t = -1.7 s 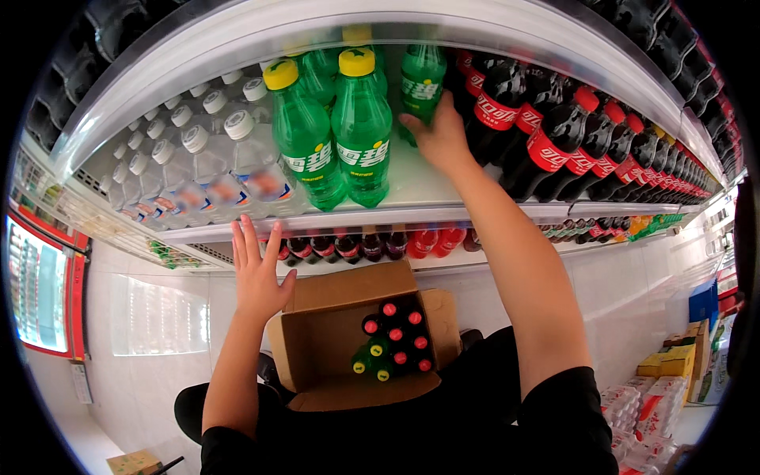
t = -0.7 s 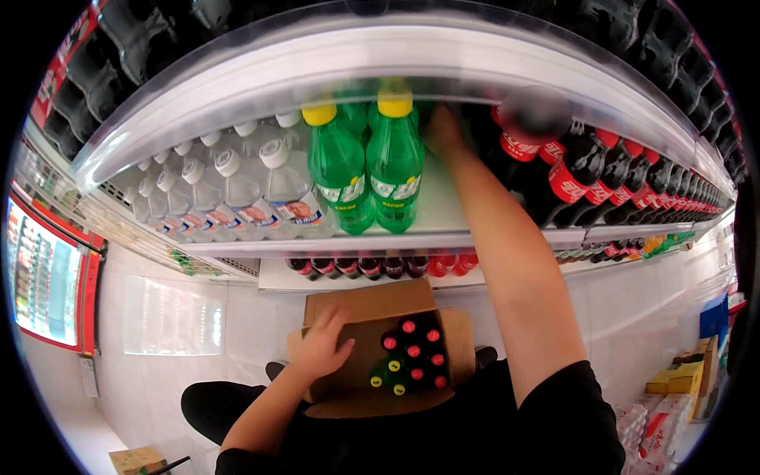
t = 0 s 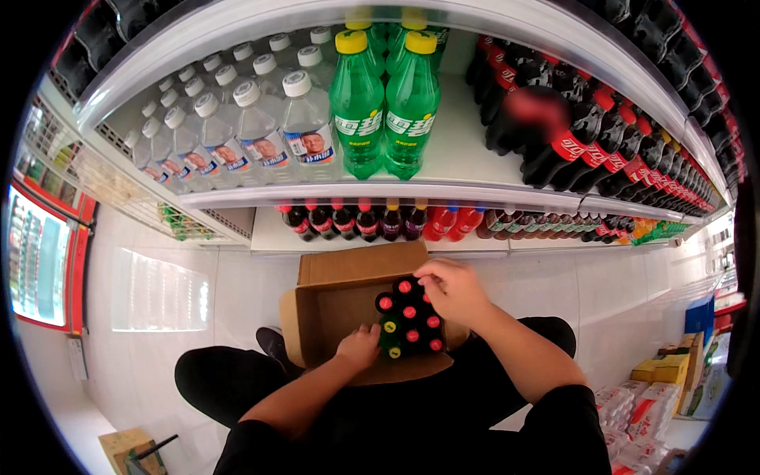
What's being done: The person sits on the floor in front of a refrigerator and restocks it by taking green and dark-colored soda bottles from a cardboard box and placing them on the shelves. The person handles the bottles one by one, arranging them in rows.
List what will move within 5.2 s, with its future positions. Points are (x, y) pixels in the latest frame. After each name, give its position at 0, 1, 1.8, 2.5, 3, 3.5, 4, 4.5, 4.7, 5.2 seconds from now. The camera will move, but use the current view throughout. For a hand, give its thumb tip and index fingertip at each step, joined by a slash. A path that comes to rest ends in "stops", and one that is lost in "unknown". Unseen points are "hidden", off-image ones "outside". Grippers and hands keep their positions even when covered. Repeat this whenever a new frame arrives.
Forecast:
green Sprite bottle: (374, 347) (357, 315) (483, 198) (489, 133) (446, 63) (445, 57) (441, 52) hidden hidden hidden
left hand: (379, 351)/(375, 331) (327, 280)/(312, 298) (359, 307)/(364, 284) (365, 310)/(370, 288) (361, 312)/(364, 292) (355, 314)/(360, 295) (370, 324)/(374, 305) (381, 332)/(381, 315) (393, 338)/(387, 323) (389, 336)/(381, 327)
right hand: (427, 279)/(421, 274) (381, 353)/(367, 306) (450, 243)/(460, 194) (455, 157)/(484, 126) (426, 81)/(456, 65) (417, 69)/(447, 55) (444, 117)/(450, 104) (434, 306)/(440, 293) (424, 325)/(427, 308) (421, 324)/(424, 306)

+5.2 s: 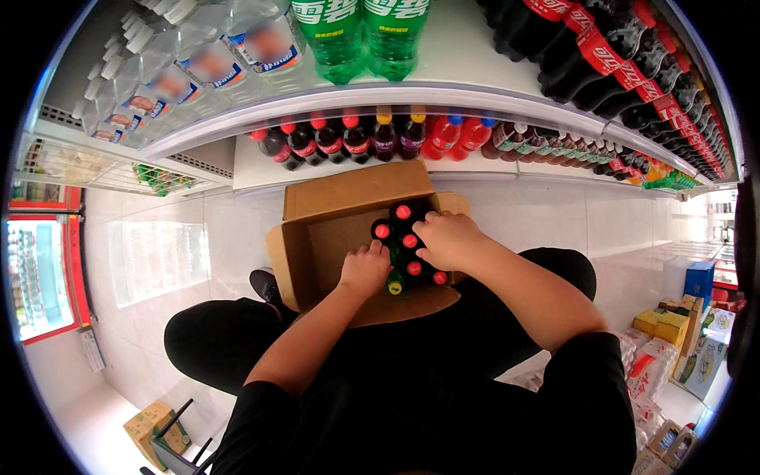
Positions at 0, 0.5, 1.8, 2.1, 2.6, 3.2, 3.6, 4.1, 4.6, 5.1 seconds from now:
green Sprite bottle: (391, 260) (365, 263) (531, 23) outside outside outside stops
green Sprite bottle: (395, 283) (395, 283) (395, 283) (395, 283) (395, 283) (395, 283) (393, 276) (381, 268) (353, 243) (361, 241)
left hand: (388, 269)/(379, 259) (343, 230)/(325, 239) (370, 256)/(371, 240) (365, 251)/(365, 241) (359, 241)/(362, 234) (388, 273)/(385, 258) (395, 290)/(392, 279) (379, 263)/(364, 259) (303, 201)/(292, 231) (326, 227)/(311, 235)
right hand: (424, 255)/(426, 234) (387, 296)/(366, 247) (478, 51)/(519, 19) (442, 5)/outside outside (458, 146)/(466, 112) (407, 210)/(407, 195) (404, 245)/(397, 218) (392, 281)/(367, 235) (384, 277)/(375, 223)

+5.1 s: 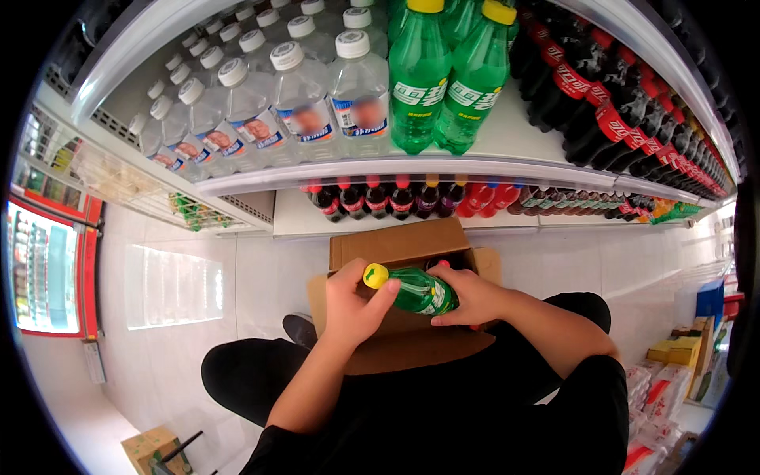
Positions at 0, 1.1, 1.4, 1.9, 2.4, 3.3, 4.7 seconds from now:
green Sprite bottle: (418, 291) (517, 70) (502, 61) (494, 56) (492, 25) stops
red-capped Coca-Cola bottle: (422, 284) (422, 284) (422, 284) (422, 284) (422, 284) (414, 279) (542, 111)
left hand: (391, 278)/(375, 285) (417, 303)/(413, 297) (420, 304)/(415, 298) (422, 308)/(419, 300) (420, 296)/(416, 279) (383, 248)/(383, 244) (417, 273)/(424, 256)
right hand: (434, 323)/(424, 276) (485, 97)/(504, 66) (476, 91)/(503, 69) (490, 111)/(515, 84) (479, 290)/(485, 273) (435, 310)/(418, 270) (507, 137)/(536, 100)

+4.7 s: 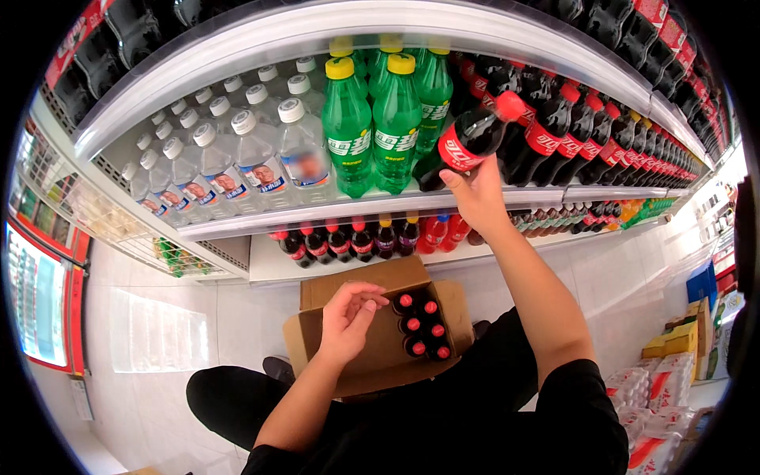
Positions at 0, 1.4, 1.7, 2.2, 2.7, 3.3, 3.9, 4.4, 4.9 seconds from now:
red-capped Coca-Cola bottle: (467, 142) (440, 132) stops
red-capped Coca-Cola bottle: (405, 303) (402, 304) (400, 303) (390, 294) (446, 290) (503, 181) (518, 144) (514, 131) (509, 127)
left hand: (372, 304)/(377, 288) (386, 325)/(386, 319) (382, 329)/(381, 322) (390, 330)/(379, 294) (442, 364)/(447, 321) (490, 230)/(481, 190) (497, 181)/(496, 146) (497, 172)/(488, 140) (487, 179)/(473, 152)
right hand: (441, 173)/(467, 133) (407, 312)/(405, 297) (409, 307)/(406, 296) (409, 284)/(404, 260) (463, 233)/(417, 233) (470, 214)/(517, 156) (486, 164)/(527, 139) (498, 160)/(524, 149) (498, 173)/(511, 173)

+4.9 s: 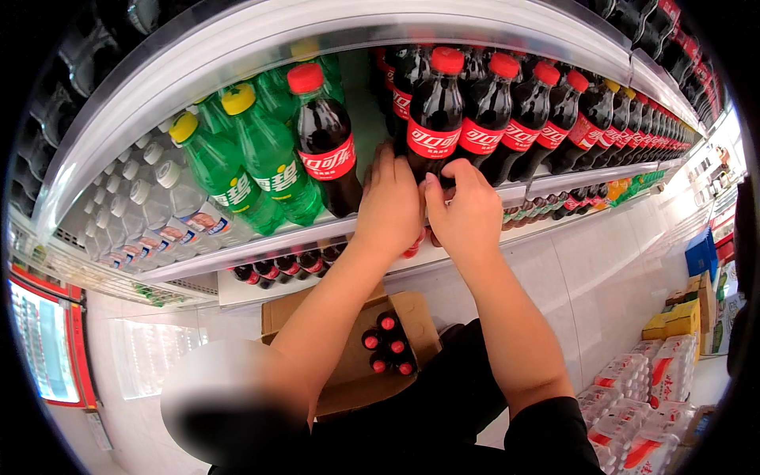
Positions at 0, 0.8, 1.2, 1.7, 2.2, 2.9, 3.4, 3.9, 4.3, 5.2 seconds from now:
red-capped Coca-Cola bottle: (372, 341) (372, 341) (372, 338) (337, 344) (324, 351) (432, 228) (431, 166) (402, 145) (397, 143) (390, 135)
left hand: (424, 187)/(405, 157) (338, 403)/(336, 388) (329, 397)/(326, 383) (328, 381)/(319, 356) (304, 411)/(340, 385) (312, 371)/(324, 350) (318, 373)/(329, 358) stops
right hand: (433, 180)/(450, 178) (376, 324)/(381, 311) (381, 344)/(378, 337) (346, 328)/(346, 318) (327, 314)/(325, 293) (373, 271)/(397, 228) (390, 199)/(427, 164) (378, 185)/(419, 138) (378, 164)/(424, 103) (375, 79)/(412, 58)

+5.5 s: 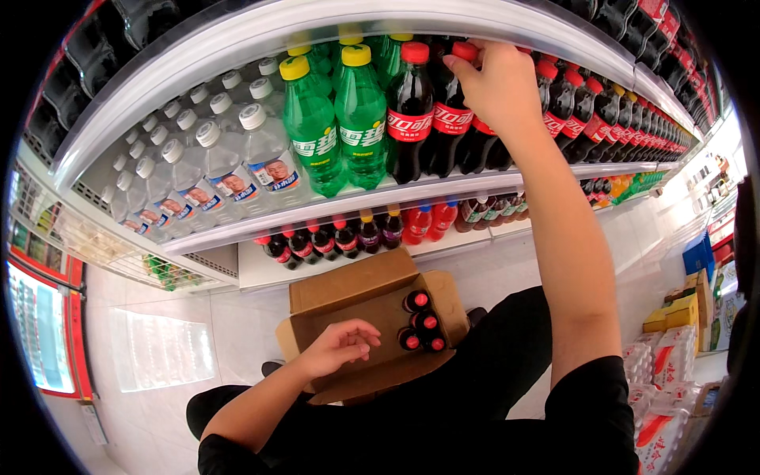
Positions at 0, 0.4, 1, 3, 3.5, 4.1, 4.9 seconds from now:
red-capped Coca-Cola bottle: (451, 113) (451, 110) (451, 110) (419, 62) (407, 57) hidden hidden
right hand: (450, 60)/(469, 51) (475, 75)/(483, 63) (433, 163)/(452, 159) (409, 88)/(405, 89) (403, 65)/(398, 65) (389, 68)/(397, 53) (410, 68)/(409, 61)

